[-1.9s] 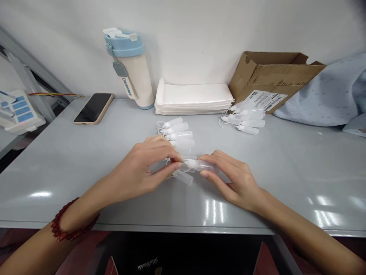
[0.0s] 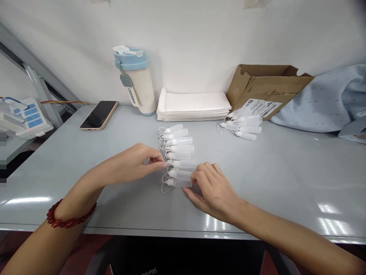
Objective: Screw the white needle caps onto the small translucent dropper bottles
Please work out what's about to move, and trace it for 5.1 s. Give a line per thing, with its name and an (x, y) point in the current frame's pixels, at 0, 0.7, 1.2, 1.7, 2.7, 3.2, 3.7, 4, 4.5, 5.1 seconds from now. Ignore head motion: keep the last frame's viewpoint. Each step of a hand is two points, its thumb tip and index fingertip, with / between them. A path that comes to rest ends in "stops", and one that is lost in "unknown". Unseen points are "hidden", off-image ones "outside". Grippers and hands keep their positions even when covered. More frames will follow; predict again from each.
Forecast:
translucent dropper bottle with white cap: (246, 135) (246, 135) (244, 139) (237, 139) (211, 164) (208, 166) (209, 167) (209, 167) (208, 167) (212, 167)
left hand: (167, 165)/(162, 174) (166, 158)/(158, 169) (167, 157)/(158, 169) (168, 156)/(163, 167) (179, 157)/(181, 164) (185, 165)/(187, 173) (185, 166)/(187, 174) stops
right hand: (190, 185)/(193, 187) (244, 137)/(242, 135) (241, 142)/(242, 141) (234, 143)/(232, 148) (211, 167)/(200, 166) (209, 169)/(196, 169) (209, 171)/(196, 170) (209, 171)/(196, 170) (210, 170)/(197, 172) (212, 171)/(199, 170)

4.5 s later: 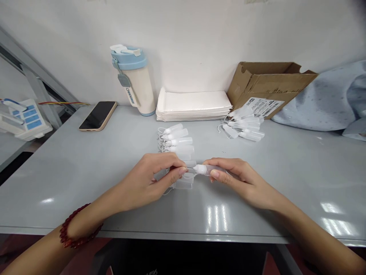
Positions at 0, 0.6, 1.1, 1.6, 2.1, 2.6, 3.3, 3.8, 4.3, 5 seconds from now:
translucent dropper bottle with white cap: (209, 170) (211, 169) (210, 170) (209, 171) (208, 172) (208, 170) (207, 174) (201, 168) (187, 169) (185, 168)
left hand: (185, 171)/(186, 179) (184, 170)/(186, 179) (185, 169)/(186, 177) (185, 171)/(186, 179) (185, 173)/(187, 180) (182, 172)/(187, 174) (184, 174)/(189, 177) (180, 168)/(182, 172) (168, 167)/(166, 179) (167, 166)/(163, 179)
right hand: (211, 172)/(198, 173) (212, 172)/(200, 172) (212, 173)/(198, 171) (211, 173)/(198, 173) (209, 174)/(196, 173) (210, 174)/(197, 172) (208, 177)/(196, 174) (207, 175)/(198, 167) (202, 176)/(194, 169) (204, 173)/(194, 167)

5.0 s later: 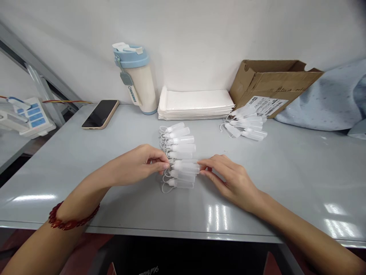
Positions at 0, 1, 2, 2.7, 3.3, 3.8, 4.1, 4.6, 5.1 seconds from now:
translucent dropper bottle with white cap: (186, 167) (187, 176) stops
translucent dropper bottle with white cap: (232, 130) (232, 130) (233, 130) (219, 148) (210, 155) (210, 156) (209, 155) (210, 158) (208, 160)
left hand: (169, 164)/(164, 177) (172, 162)/(164, 174) (170, 162)/(163, 175) (181, 161)/(182, 160) (188, 170)/(185, 181) (187, 169)/(186, 175) (189, 175)/(188, 178) (182, 160)/(183, 168) (183, 162)/(183, 172)
right hand: (206, 171)/(196, 166) (200, 179)/(196, 171) (231, 139)/(229, 134) (222, 153)/(222, 145) (216, 163)/(210, 155) (217, 164)/(210, 155) (216, 164)/(210, 156) (216, 164)/(210, 157) (214, 167)/(210, 159)

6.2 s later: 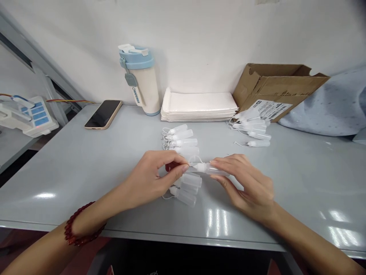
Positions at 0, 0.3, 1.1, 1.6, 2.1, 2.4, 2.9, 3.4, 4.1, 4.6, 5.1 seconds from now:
translucent dropper bottle with white cap: (188, 188) (188, 188) (188, 188) (188, 188) (188, 188) (188, 188) (188, 188) (188, 188) (188, 188) (186, 197) (186, 198)
translucent dropper bottle with white cap: (184, 196) (184, 196) (184, 196) (184, 196) (184, 196) (184, 196) (184, 196) (184, 196) (184, 196) (181, 207) (181, 209)
translucent dropper bottle with white cap: (190, 180) (190, 180) (190, 180) (190, 180) (190, 180) (190, 180) (190, 180) (190, 180) (190, 180) (192, 188) (192, 190)
translucent dropper bottle with white cap: (212, 168) (211, 172) (204, 174) (201, 172) (190, 169) (189, 169) (189, 169) (189, 169) (190, 168) (190, 179) (188, 180)
left hand: (186, 167)/(187, 175) (188, 169)/(187, 178) (181, 170)/(178, 181) (181, 169)/(178, 179) (171, 168)/(165, 179) (170, 169)/(166, 179) (171, 162)/(159, 175) (174, 167)/(180, 168) (176, 169)/(189, 166) (177, 171)/(189, 173) (179, 183)/(184, 177)
right hand: (217, 174)/(210, 168) (215, 177)/(209, 171) (208, 182)/(205, 170) (206, 180)/(201, 168) (207, 177)/(200, 169) (206, 178)/(199, 169) (214, 168)/(208, 161) (251, 143)/(243, 139) (262, 149)/(252, 145) (264, 147)/(255, 142) (264, 145)/(255, 140)

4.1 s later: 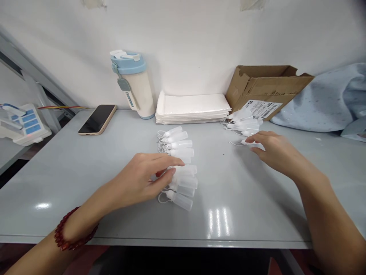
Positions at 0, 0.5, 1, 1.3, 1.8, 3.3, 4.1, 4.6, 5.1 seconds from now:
translucent dropper bottle with white cap: (183, 190) (182, 199) (182, 201) (183, 203) (183, 204) hidden hidden (181, 206) (181, 206)
translucent dropper bottle with white cap: (180, 200) (177, 210) (177, 212) (177, 213) (177, 214) hidden hidden (179, 218) (179, 218)
translucent dropper bottle with white cap: (186, 182) (188, 191) (188, 192) (190, 195) (190, 196) hidden hidden (185, 195) (185, 195)
translucent dropper bottle with white cap: (185, 170) (185, 181) (184, 182) (187, 182) (186, 183) (184, 178) (184, 177) (183, 178) hidden
left hand: (171, 171)/(184, 168) (172, 173)/(185, 175) (175, 186)/(180, 180) (179, 186)/(181, 181) (179, 184)/(181, 179) (181, 227)/(176, 215) (187, 217)/(179, 210) (176, 184)/(176, 179) (178, 170)/(178, 166)
right hand: (256, 147)/(246, 144) (257, 145)/(249, 141) (257, 143)/(249, 139) (225, 156)/(222, 152) (201, 180)/(193, 174) (203, 196)/(194, 174) (216, 166)/(210, 156) (254, 144)/(249, 137) (254, 145)/(248, 142)

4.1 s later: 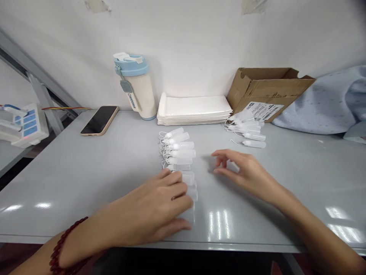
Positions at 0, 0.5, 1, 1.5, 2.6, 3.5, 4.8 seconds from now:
translucent dropper bottle with white cap: (254, 144) (256, 143) (255, 145) (241, 147) (215, 176) (214, 176) (211, 176)
left hand: (188, 219)/(181, 212) (178, 185)/(178, 180) (179, 171)/(180, 168) (178, 165)/(183, 162) (188, 177)/(194, 178) (189, 178)/(195, 179) (187, 179)/(191, 178)
right hand: (217, 168)/(211, 157) (255, 146)/(250, 139) (256, 147)/(250, 143) (239, 151)/(234, 146) (218, 182)/(206, 175) stops

